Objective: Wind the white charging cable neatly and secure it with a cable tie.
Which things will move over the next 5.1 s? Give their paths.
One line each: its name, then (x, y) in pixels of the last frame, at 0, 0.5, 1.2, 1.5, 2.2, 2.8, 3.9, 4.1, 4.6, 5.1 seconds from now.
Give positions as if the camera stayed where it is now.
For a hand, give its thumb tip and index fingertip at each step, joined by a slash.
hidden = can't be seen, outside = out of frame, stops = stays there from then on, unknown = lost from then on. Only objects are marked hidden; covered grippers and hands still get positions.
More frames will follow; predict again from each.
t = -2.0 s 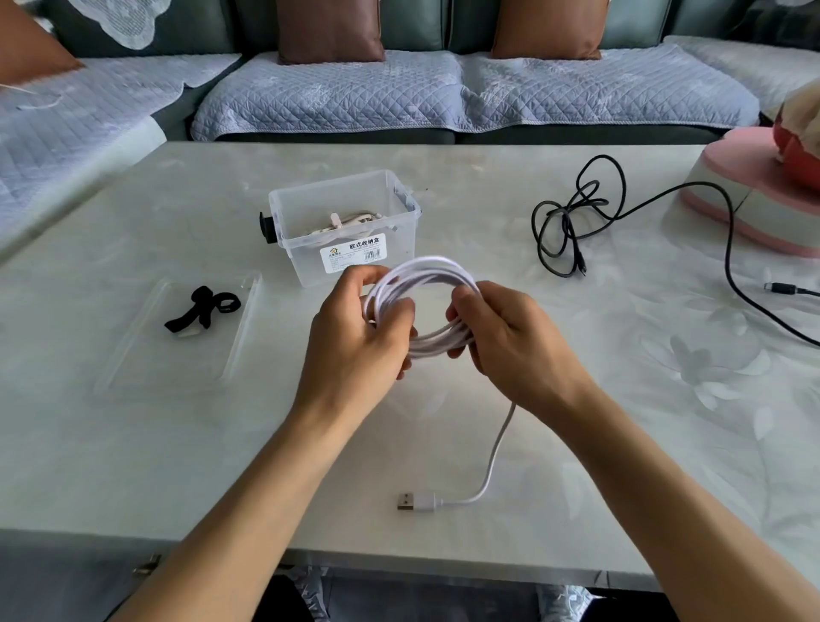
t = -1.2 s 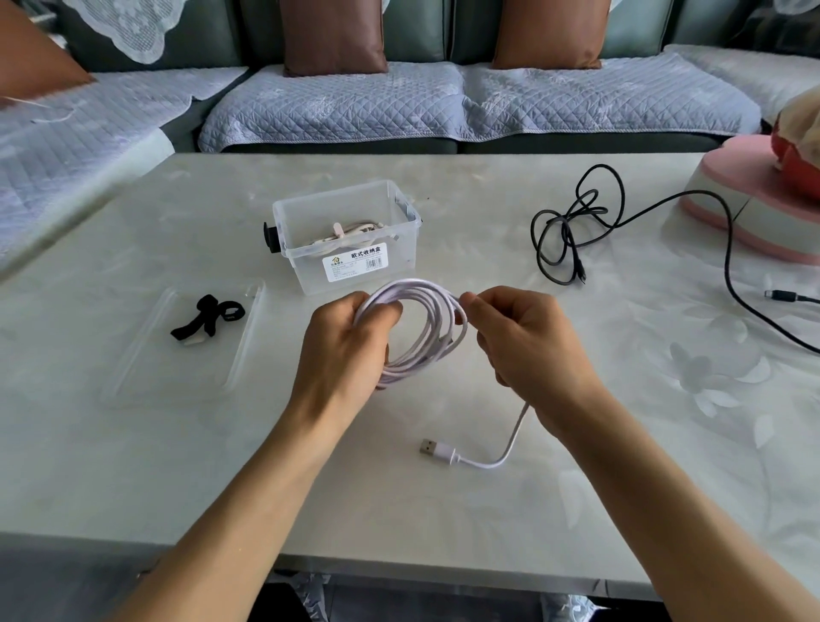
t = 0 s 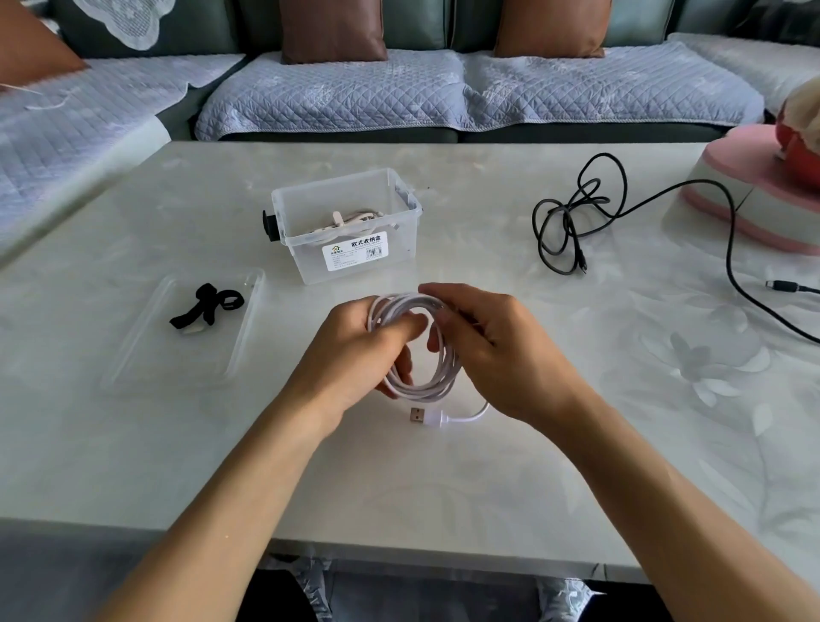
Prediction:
white charging cable: (415, 346) (402, 326) (414, 365) (413, 382) (430, 398) (401, 335) (404, 343) (399, 354) (377, 322) (391, 316)
left hand: (417, 319)/(421, 339) (381, 303)/(387, 315) (420, 338)/(405, 354) (428, 363)/(417, 374) (450, 384)/(444, 393) (396, 307)/(405, 317) (393, 314)/(365, 326) (400, 334)/(365, 335) (358, 295)/(326, 311) (360, 267)/(348, 321)
right hand: (444, 309)/(420, 312) (457, 296)/(450, 315) (462, 303)/(454, 283) (440, 328)/(431, 281) (462, 309)/(460, 318) (432, 359)/(417, 289) (444, 300)/(429, 293) (457, 300)/(440, 286) (459, 285)/(446, 307) (416, 298)/(424, 326)

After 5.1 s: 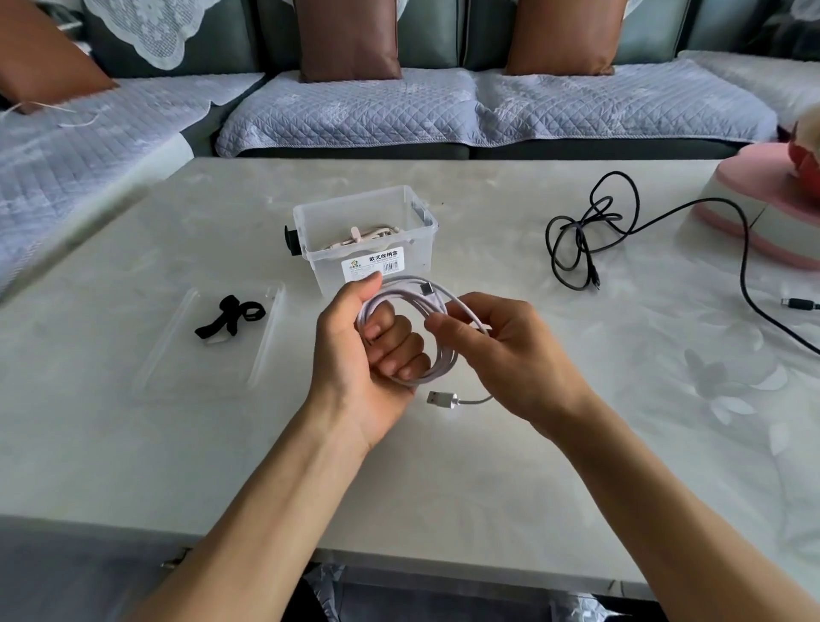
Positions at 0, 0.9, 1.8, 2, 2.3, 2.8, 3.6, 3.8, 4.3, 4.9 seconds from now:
white charging cable: (410, 330) (457, 356) (437, 368) (435, 354) (421, 345) (409, 322) (451, 326) (439, 359) (417, 323) (402, 310)
left hand: (380, 282)/(369, 334) (456, 349)/(443, 357) (449, 353)/(424, 362) (439, 341)/(424, 345) (416, 289)/(396, 334) (376, 274)/(379, 314) (406, 299)/(440, 339) (426, 283)/(436, 331) (370, 275)/(388, 312) (353, 273)/(379, 305)
right hand: (434, 313)/(442, 340) (470, 342)/(478, 360) (488, 307)/(490, 323) (495, 304)/(491, 321) (479, 296)/(478, 321) (463, 321)/(448, 339) (475, 301)/(485, 335) (453, 318)/(458, 346) (465, 336)/(450, 320) (438, 312)/(423, 325)

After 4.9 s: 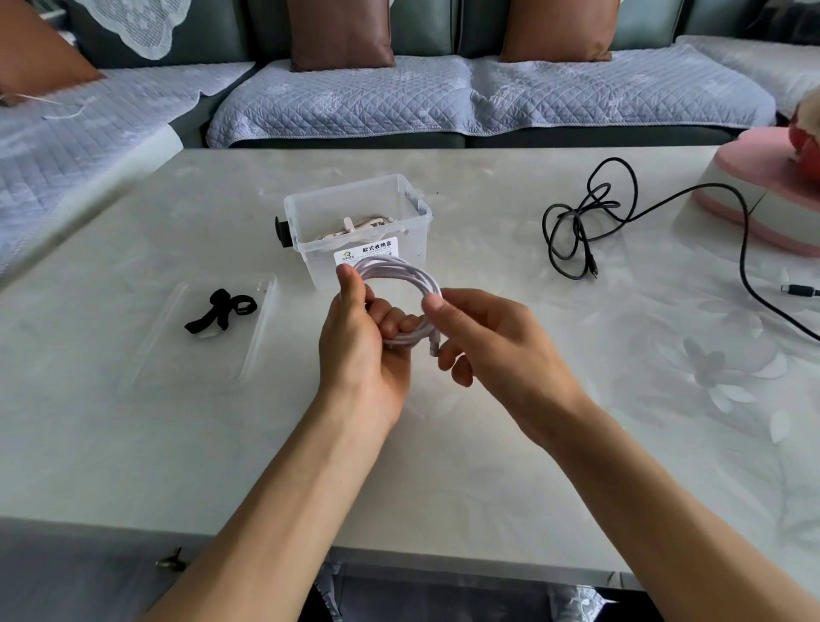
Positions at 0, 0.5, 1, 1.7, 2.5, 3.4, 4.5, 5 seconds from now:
white charging cable: (396, 301) (446, 316) (460, 342) (447, 348) (437, 338) (339, 345) (496, 307) (538, 319)
black velcro cable tie: (234, 307) (234, 307) (234, 307) (234, 307) (234, 307) (232, 307) (432, 322) (479, 338)
left hand: (345, 264)/(372, 297) (399, 282)/(423, 303) (444, 303)/(465, 303) (440, 306)/(442, 322) (432, 309)/(436, 319) (230, 317)/(224, 304) (418, 317)/(409, 328) (467, 341)/(456, 352)
right hand: (433, 303)/(417, 316) (478, 310)/(468, 327) (441, 393)/(463, 290) (450, 366)/(456, 344) (436, 367)/(464, 361) (348, 361)/(370, 363) (452, 304)/(445, 337) (496, 347)/(506, 360)

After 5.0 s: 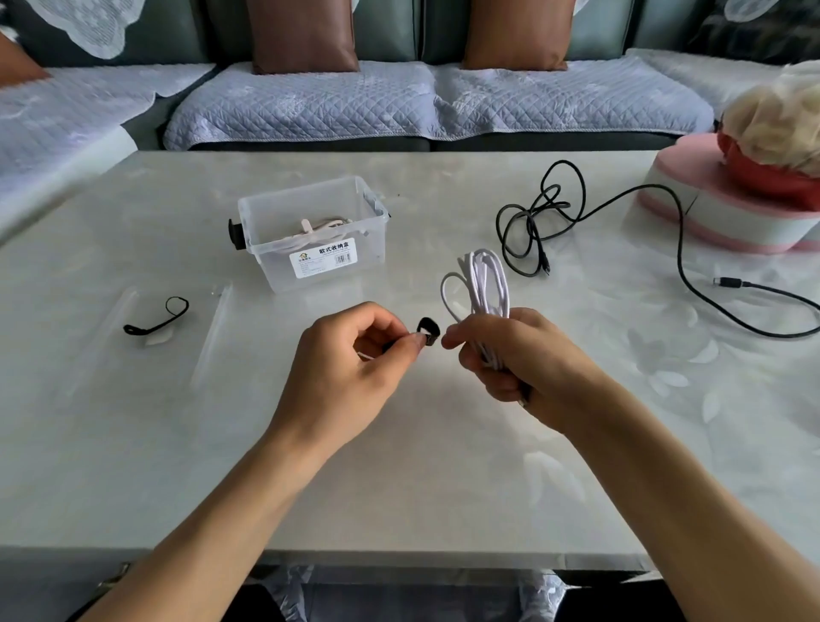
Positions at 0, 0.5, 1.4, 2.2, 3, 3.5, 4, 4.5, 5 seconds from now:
white charging cable: (487, 314) (481, 314) (459, 318) (441, 325) (437, 354) (416, 365) (426, 352) (441, 314) (465, 299)
black velcro cable tie: (424, 332) (434, 332) (405, 351) (390, 337) (374, 320) (386, 328) (403, 320) (414, 327) (421, 332)
left hand: (419, 337)/(407, 348) (426, 346)/(426, 347) (416, 346)/(421, 354) (397, 328)/(417, 333) (370, 316)/(363, 341) (380, 325)/(394, 326) (389, 319)/(400, 317) (402, 328)/(412, 334) (402, 334)/(411, 355)
right hand: (448, 342)/(458, 355) (440, 325)/(440, 352) (427, 350)/(445, 368) (424, 359)/(435, 348) (431, 384)/(469, 370) (408, 395)/(400, 290) (411, 394)/(389, 308) (404, 349)/(409, 356) (432, 312)/(430, 344)

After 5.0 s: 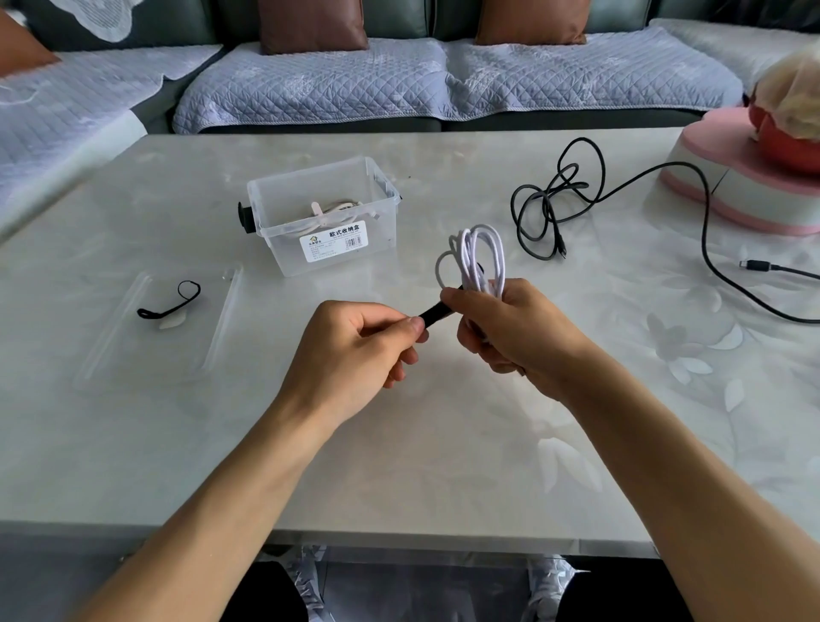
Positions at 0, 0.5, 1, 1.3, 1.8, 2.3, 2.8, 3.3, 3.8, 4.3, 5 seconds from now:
white charging cable: (479, 282) (460, 307) (426, 352) (409, 362) (424, 363) (436, 377) (431, 377) (437, 379) (429, 378) (434, 382) (426, 380)
black velcro cable tie: (433, 315) (443, 342) (428, 399) (426, 405) (433, 402) (433, 402) (433, 402) (433, 402) (433, 393) (437, 383) (434, 389)
left hand: (414, 318)/(423, 339) (440, 340)/(428, 355) (408, 372)/(384, 355) (422, 375)/(422, 346) (408, 372)/(411, 361) (412, 386)/(421, 377) (420, 392)/(428, 375) (411, 389)/(427, 373) (417, 393)/(427, 374) stops
right hand: (444, 296)/(442, 328) (450, 330)/(474, 352) (429, 359)/(443, 354) (416, 366)/(434, 354) (412, 382)/(437, 331) (447, 398)/(448, 344) (449, 388)/(441, 375) (461, 400)/(448, 373) (439, 397)/(450, 409) (446, 340)/(448, 351) (437, 403)/(438, 405)

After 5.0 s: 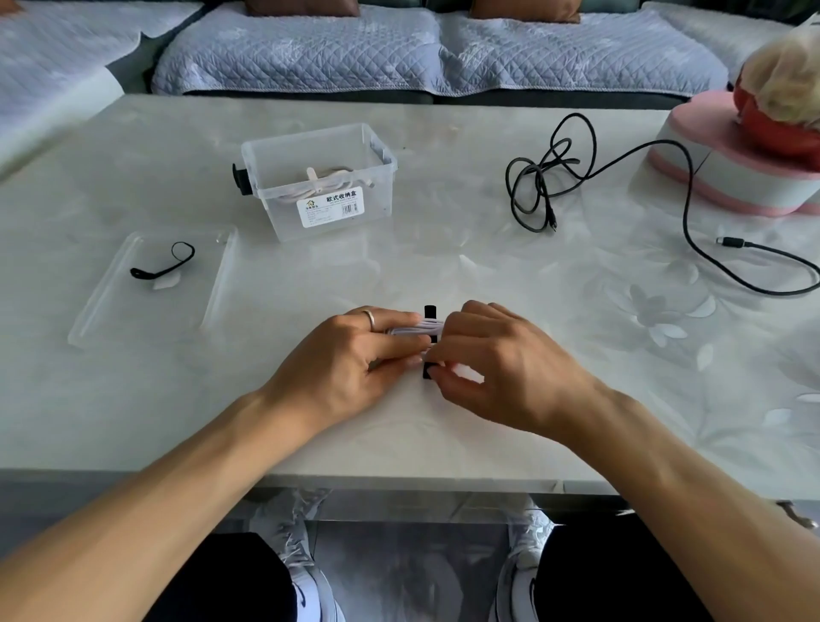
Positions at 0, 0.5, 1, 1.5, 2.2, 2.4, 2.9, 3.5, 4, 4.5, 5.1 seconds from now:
white charging cable: (423, 340) (428, 338) (437, 340) (441, 339) (437, 338) (436, 338) (433, 344) (434, 346) (429, 351) (433, 351) (437, 362)
black velcro cable tie: (430, 348) (431, 330) (432, 332) (432, 335) (434, 341) stops
left hand: (414, 352)/(426, 340) (431, 351)/(434, 339) (427, 346)/(434, 329) (432, 341)/(437, 335) (425, 344)/(433, 336) (424, 345)/(430, 336) (429, 346)/(435, 338) (427, 352)/(434, 340) (425, 356)/(431, 339) (423, 357)/(425, 339) (438, 350)/(431, 344)
right hand: (434, 360)/(434, 363) (439, 319)/(438, 329) (436, 311)/(441, 314) (436, 301)/(429, 307) (439, 316)/(438, 323) (441, 312)/(440, 320) (439, 323)/(437, 333) (442, 326)/(437, 334) (448, 348)/(426, 340) (455, 326)/(438, 310) (448, 346)/(432, 333)

